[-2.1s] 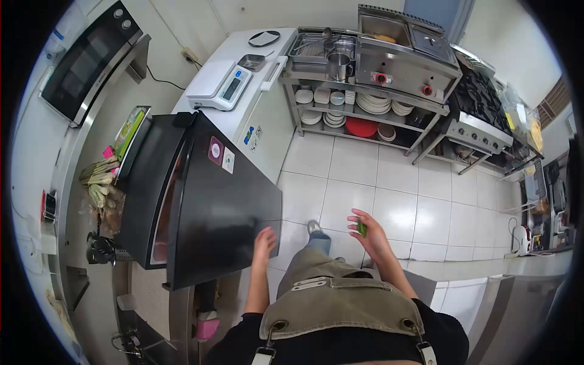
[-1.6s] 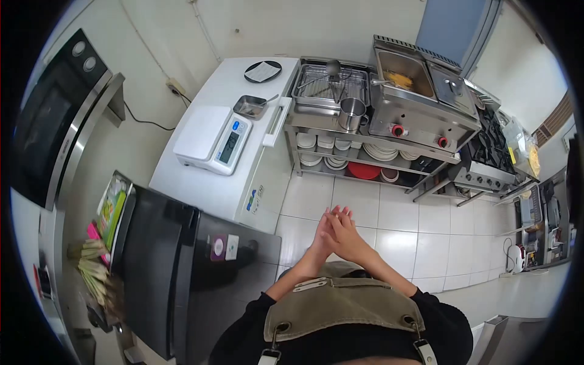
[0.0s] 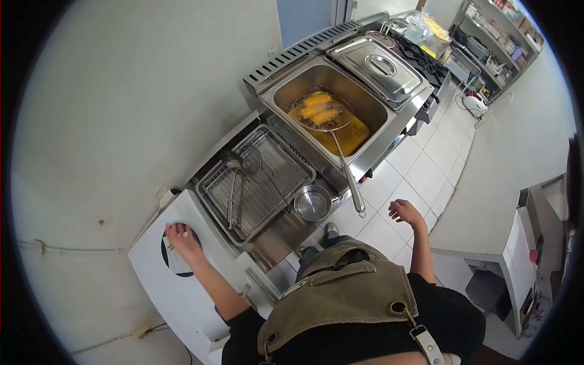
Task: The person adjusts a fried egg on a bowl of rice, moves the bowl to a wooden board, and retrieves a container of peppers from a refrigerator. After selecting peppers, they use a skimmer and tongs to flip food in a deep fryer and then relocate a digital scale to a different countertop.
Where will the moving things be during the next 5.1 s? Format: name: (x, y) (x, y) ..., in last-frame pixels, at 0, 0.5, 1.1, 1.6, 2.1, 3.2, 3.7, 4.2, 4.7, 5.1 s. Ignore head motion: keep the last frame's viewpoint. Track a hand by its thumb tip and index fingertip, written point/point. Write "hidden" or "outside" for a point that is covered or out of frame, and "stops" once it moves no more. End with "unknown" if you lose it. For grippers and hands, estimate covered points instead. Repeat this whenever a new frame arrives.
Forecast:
metal tongs: (276, 185) (268, 187) (274, 189) (348, 94) (341, 90) (330, 92) (330, 91) (331, 91) (324, 94) (335, 90)
left hand: (171, 227)/(168, 223) (211, 259)/(203, 249) (187, 276)/(183, 269) (325, 208)/(331, 198) (354, 195)/(359, 187) (364, 197)/(366, 187) stops
right hand: (392, 202)/(390, 210) (274, 206)/(273, 196) (286, 224)/(288, 200) (367, 97)/(373, 92) (359, 88)/(357, 85) (348, 82)/(347, 76) (346, 82)/(345, 76) (348, 82)/(343, 75) (341, 88)/(339, 86) (352, 79)/(350, 75)

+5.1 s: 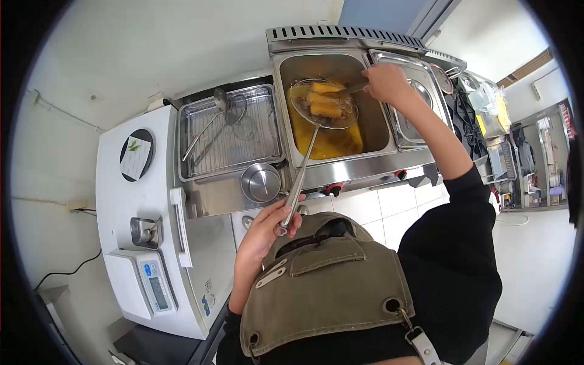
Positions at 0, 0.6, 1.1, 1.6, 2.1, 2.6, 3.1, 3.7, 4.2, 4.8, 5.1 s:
metal tongs: (351, 89) (340, 105) (344, 102) (343, 107) (343, 108) (352, 97) (337, 113) (337, 91) (323, 96) (359, 98) (360, 105)
long-handled wire skimmer: (317, 129) (317, 129) (317, 132) (316, 131) (313, 133) (313, 134) (313, 137) stops
golden fried food piece: (327, 88) (327, 88) (327, 88) (327, 88) (327, 88) (327, 88) (327, 88) (330, 99) (327, 101) (327, 95) (327, 95)
right hand: (371, 86)/(373, 81) (361, 118)/(358, 110) (367, 99)/(367, 88) (361, 116)/(363, 109) (364, 101)/(365, 92) (375, 93)/(373, 81) (361, 124)/(354, 108) (360, 87)/(360, 76) (342, 98)/(343, 89) (385, 99)/(382, 88) (381, 105)/(381, 95)

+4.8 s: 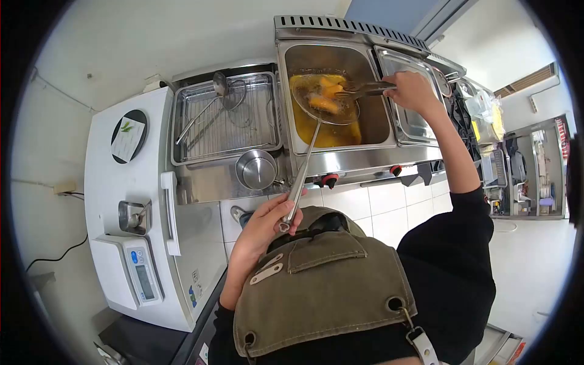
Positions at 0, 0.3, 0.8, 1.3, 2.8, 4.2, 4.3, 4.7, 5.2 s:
metal tongs: (363, 90) (363, 97) (363, 99) (350, 97) (363, 91) (312, 69) (255, 86) (208, 114) (237, 125)
left hand: (291, 202)/(305, 194) (291, 202)/(305, 194) (291, 201)/(305, 194) (292, 203)/(305, 193) (291, 195)/(309, 193) (223, 217)/(218, 213) (209, 214)/(205, 210) (188, 217)/(188, 207) (191, 215)/(192, 204)
right hand: (389, 93)/(387, 83) (385, 99)/(385, 89) (383, 103)/(385, 97) (369, 104)/(372, 96) (389, 102)/(390, 88) (325, 76)/(340, 71) (259, 89)/(281, 87) (215, 122)/(217, 119) (223, 154)/(233, 134)

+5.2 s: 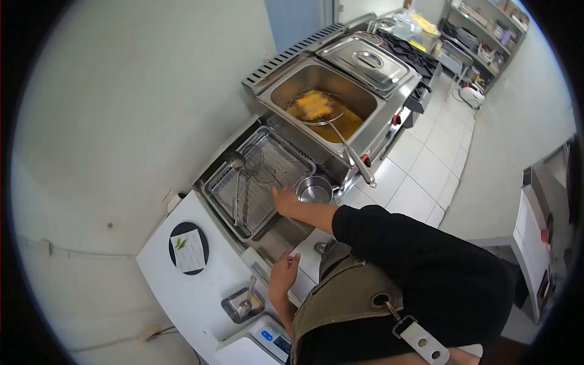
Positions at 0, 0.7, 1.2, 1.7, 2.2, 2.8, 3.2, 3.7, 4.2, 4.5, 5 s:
white digital scale: (255, 347) (255, 347) (255, 347) (255, 347) (255, 347) (261, 355) (262, 363) (276, 356) (312, 350) (382, 271) (455, 123)
left hand: (298, 256)/(290, 251) (316, 247)/(311, 243) (368, 218)/(358, 226) (379, 278)/(376, 285) (324, 327)/(325, 330) outside/(298, 361) outside (286, 356)/(280, 347) (345, 337)/(342, 326) (389, 294)/(390, 282) (434, 170)/(435, 169)
right hand: (280, 204)/(275, 185) (306, 245)/(290, 235) (384, 215)/(375, 213) (369, 253)/(364, 258) (273, 286)/(266, 281) (259, 329)/(261, 323) (260, 354)/(258, 338) (286, 343)/(282, 330) (391, 312)/(372, 299) (484, 241)/(474, 219) (508, 150)/(495, 146)

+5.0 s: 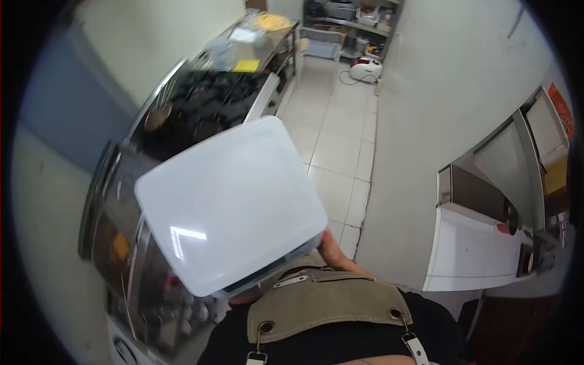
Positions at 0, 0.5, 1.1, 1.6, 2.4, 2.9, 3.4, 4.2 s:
white digital scale: (232, 208) (316, 107) (305, 55) (272, 53) (259, 48) (253, 42) (252, 43) (236, 50)
left hand: (227, 274)/(236, 266) (270, 137)/(282, 138) (286, 60)/(292, 61) (265, 58)/(269, 58) (247, 57)/(250, 58) (242, 50)/(243, 50) (267, 49)/(253, 51) (254, 52)/(242, 55)
right hand: (324, 234)/(305, 224) (363, 122)/(347, 124) (340, 48)/(332, 57) (294, 40)/(294, 49) (277, 34)/(278, 43) (272, 33)/(272, 40) (275, 39)/(269, 35) (280, 32)/(279, 34)

